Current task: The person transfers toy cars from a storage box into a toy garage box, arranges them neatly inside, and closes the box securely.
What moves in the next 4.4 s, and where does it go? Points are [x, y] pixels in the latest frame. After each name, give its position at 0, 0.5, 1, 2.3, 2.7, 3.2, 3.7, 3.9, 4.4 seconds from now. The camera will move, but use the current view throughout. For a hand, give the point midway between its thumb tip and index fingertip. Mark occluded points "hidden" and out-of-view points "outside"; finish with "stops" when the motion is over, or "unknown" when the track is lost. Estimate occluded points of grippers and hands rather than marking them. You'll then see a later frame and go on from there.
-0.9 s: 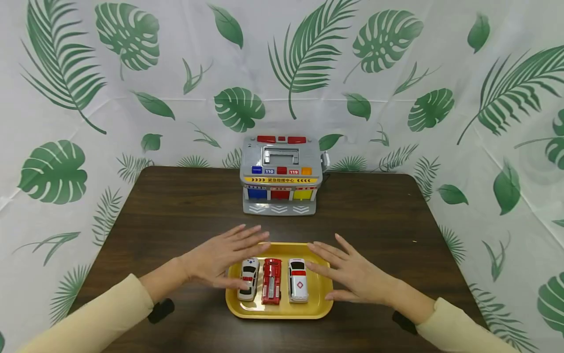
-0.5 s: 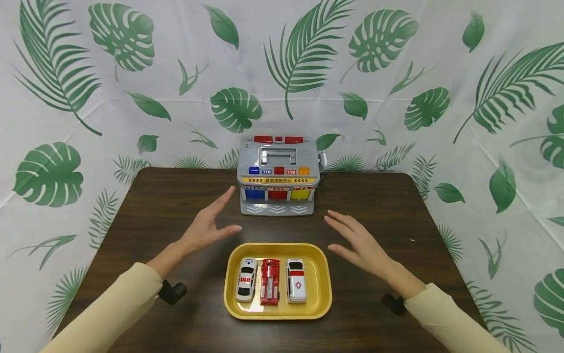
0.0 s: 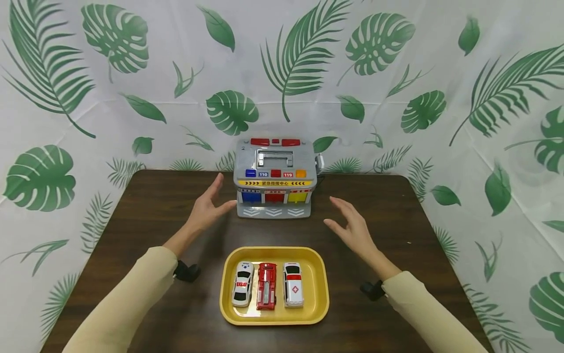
left hand: [232, 188] [235, 181] [240, 175] stops
right hand: [331, 210] [322, 200] [313, 191] [305, 185] stops

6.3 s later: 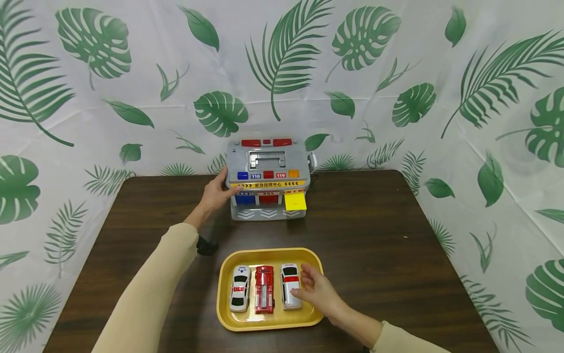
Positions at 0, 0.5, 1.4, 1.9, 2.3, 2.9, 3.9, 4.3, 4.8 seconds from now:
white toy ambulance: [291, 286] [291, 286] [288, 283] [286, 284] [285, 282] [292, 255] [316, 221] [307, 223] [303, 221]
right hand: [298, 278] [296, 282] [293, 283] [291, 287] [289, 286] [297, 259] [322, 223] [314, 223] [309, 219]

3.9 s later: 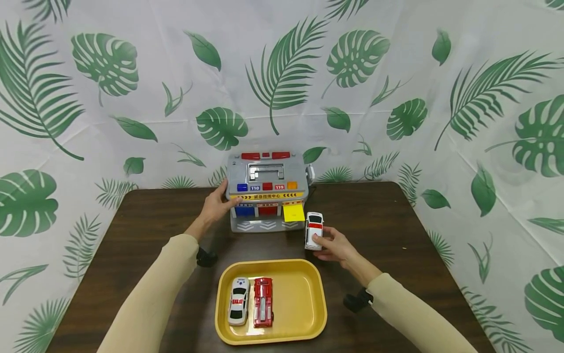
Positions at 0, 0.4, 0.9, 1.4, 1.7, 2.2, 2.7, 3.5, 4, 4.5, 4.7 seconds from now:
white toy ambulance: [314, 230] [305, 232] [301, 231] [298, 229] [297, 229] [296, 228] [293, 228] [292, 227] [292, 226] hidden hidden
right hand: [320, 232] [312, 232] [307, 229] [304, 228] [303, 228] [303, 224] [301, 224] [300, 228] [301, 225] [302, 216] [304, 215]

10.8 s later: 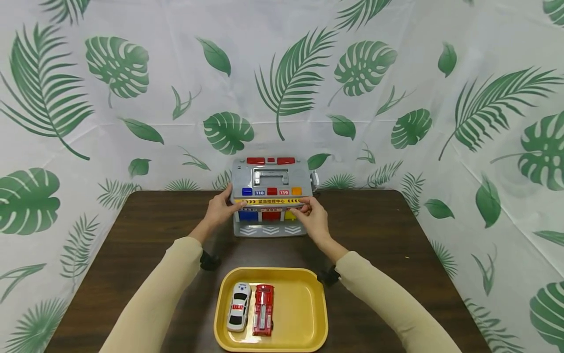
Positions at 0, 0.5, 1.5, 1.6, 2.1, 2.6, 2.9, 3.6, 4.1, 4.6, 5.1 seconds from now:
right hand: [297, 206] [282, 201] [274, 198] [274, 198] [274, 199] [274, 199] [274, 199] [284, 208] [280, 264] [278, 296] [272, 306]

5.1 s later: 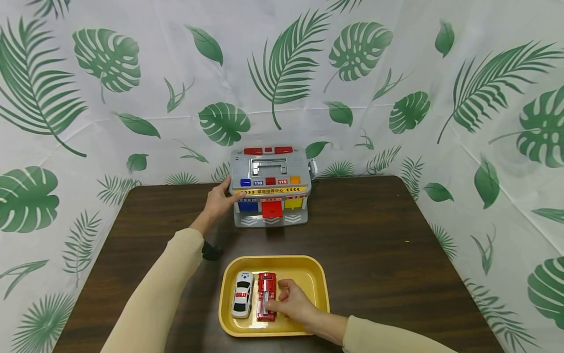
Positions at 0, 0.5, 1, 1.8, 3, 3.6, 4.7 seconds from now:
red toy fire truck: [266, 296] [266, 296] [266, 297] [264, 298] [294, 232] [298, 224] [287, 226]
right hand: [273, 294] [270, 296] [269, 297] [269, 295] [300, 228] [304, 220] [292, 221]

